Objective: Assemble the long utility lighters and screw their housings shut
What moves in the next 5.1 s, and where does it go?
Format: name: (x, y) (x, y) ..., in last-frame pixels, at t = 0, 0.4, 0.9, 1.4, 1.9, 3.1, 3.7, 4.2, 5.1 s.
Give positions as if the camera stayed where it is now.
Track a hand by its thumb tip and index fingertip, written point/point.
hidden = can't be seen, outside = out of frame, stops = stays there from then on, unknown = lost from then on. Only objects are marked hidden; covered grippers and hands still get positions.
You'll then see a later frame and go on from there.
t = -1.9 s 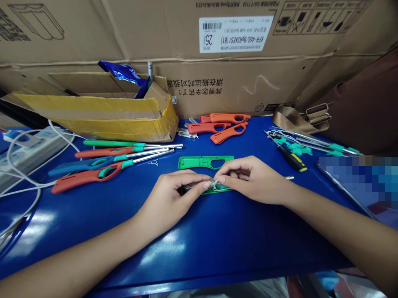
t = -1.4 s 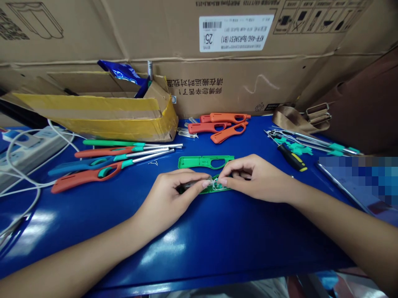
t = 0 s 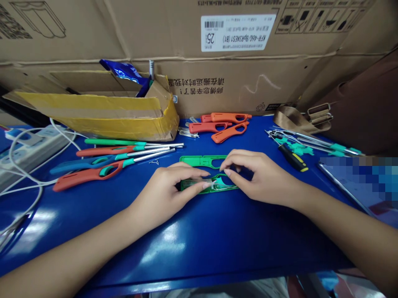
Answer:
green utility lighter body with metal tube: (218, 185) (216, 184) (215, 183) (214, 184) (209, 182) (205, 181) (205, 183) (205, 182) (219, 181)
left hand: (210, 185)/(212, 180) (208, 188)/(210, 186) (202, 188)/(207, 183) (202, 189)/(204, 185) (200, 187)/(203, 182) (200, 187)/(202, 184) (201, 187)/(203, 185) (200, 187)/(203, 185) (201, 192)/(220, 186)
right hand: (227, 174)/(222, 175) (226, 192)/(221, 182) (225, 189)/(223, 182) (226, 190)/(222, 183) (231, 207)/(210, 183) (230, 209)/(205, 185) (228, 210)/(206, 186) (230, 208)/(206, 184) (232, 182)/(230, 187)

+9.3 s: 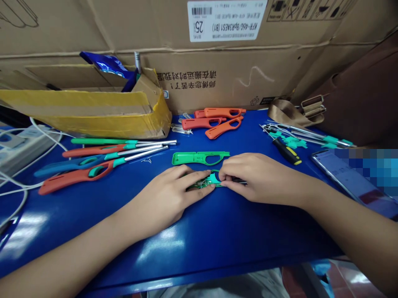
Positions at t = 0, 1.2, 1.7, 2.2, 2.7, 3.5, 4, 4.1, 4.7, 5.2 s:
green lighter housing cover half: (200, 158) (200, 158) (200, 158) (200, 158) (200, 158) (212, 154) (213, 149) (210, 149) (207, 162) (207, 175)
left hand: (194, 193)/(216, 187) (199, 193)/(211, 188) (195, 191)/(212, 186) (196, 192)/(212, 187) (199, 194)/(214, 184) (201, 186)/(205, 168) (202, 186)/(204, 167) (199, 180)/(200, 161) (196, 178)/(196, 161) (198, 187)/(202, 171)
right hand: (224, 182)/(226, 187) (225, 183)/(226, 187) (224, 183)/(226, 187) (223, 182)/(224, 183) (226, 165)/(220, 165) (234, 162)/(232, 163) (230, 157)/(229, 155) (228, 151)/(224, 143) (221, 161)/(214, 149) (221, 182)/(218, 171)

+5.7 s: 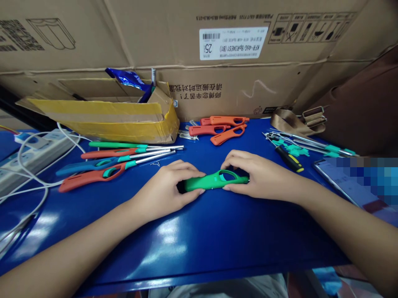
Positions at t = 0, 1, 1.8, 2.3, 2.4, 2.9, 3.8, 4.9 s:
green utility lighter body with metal tube: (215, 186) (212, 185) (214, 183) (213, 177) (213, 177) (212, 171) (211, 179) (213, 176)
green lighter housing cover half: (213, 180) (211, 180) (212, 180) (212, 174) (212, 174) (210, 168) (208, 177) (210, 173)
left hand: (203, 190)/(209, 178) (200, 190)/(206, 177) (204, 189)/(211, 181) (201, 183)/(209, 176) (200, 182)/(208, 174) (201, 175)/(204, 170) (207, 191)/(211, 177) (198, 182)/(201, 174)
right hand: (227, 186)/(223, 175) (226, 186)/(223, 179) (223, 185)/(220, 184) (230, 180)/(233, 178) (231, 180)/(234, 177) (233, 169)/(234, 168) (223, 181)/(212, 176) (226, 177)/(230, 176)

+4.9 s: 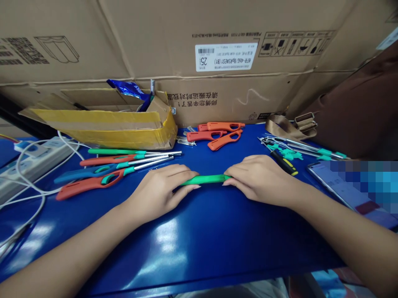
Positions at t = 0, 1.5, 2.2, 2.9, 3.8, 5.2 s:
green utility lighter body with metal tube: (210, 180) (196, 170) (204, 182) (200, 185) (202, 188) (204, 194)
green lighter housing cover half: (207, 178) (192, 170) (200, 182) (196, 184) (197, 187) (203, 194)
left hand: (195, 187)/(199, 179) (185, 176)/(191, 170) (193, 188)/(202, 181) (201, 191)/(197, 197) (203, 194)/(196, 204) (205, 199)/(206, 192)
right hand: (224, 182)/(228, 181) (241, 161)/(240, 163) (224, 179)/(223, 181) (225, 181)/(223, 179) (227, 185)/(224, 183) (214, 194)/(214, 190)

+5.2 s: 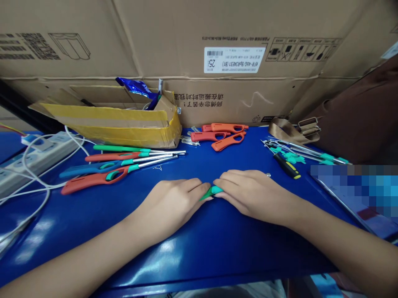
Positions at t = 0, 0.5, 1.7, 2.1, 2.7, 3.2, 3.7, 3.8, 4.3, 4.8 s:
green utility lighter body with metal tube: (208, 194) (208, 195) (212, 171) (209, 169) (207, 170) (209, 178) (204, 178) (203, 178) (202, 176) (206, 179)
green lighter housing cover half: (206, 193) (207, 194) (208, 170) (205, 169) (203, 170) (204, 178) (198, 178) (198, 178) (195, 176) (200, 180)
left hand: (209, 198)/(210, 192) (206, 199)/(207, 195) (194, 183)/(197, 168) (202, 178)/(200, 175) (200, 166)/(185, 186) (204, 188)/(205, 175) (203, 185)/(207, 172) (203, 186)/(207, 174) (198, 184)/(207, 173) (200, 187)/(212, 173)
right hand: (218, 193)/(217, 190) (219, 195)/(222, 194) (234, 171)/(231, 170) (236, 170)/(234, 170) (234, 172)/(231, 169) (238, 169)/(237, 170) (235, 174)/(232, 168) (235, 176)/(231, 169) (243, 172)/(239, 170) (237, 183)/(232, 169)

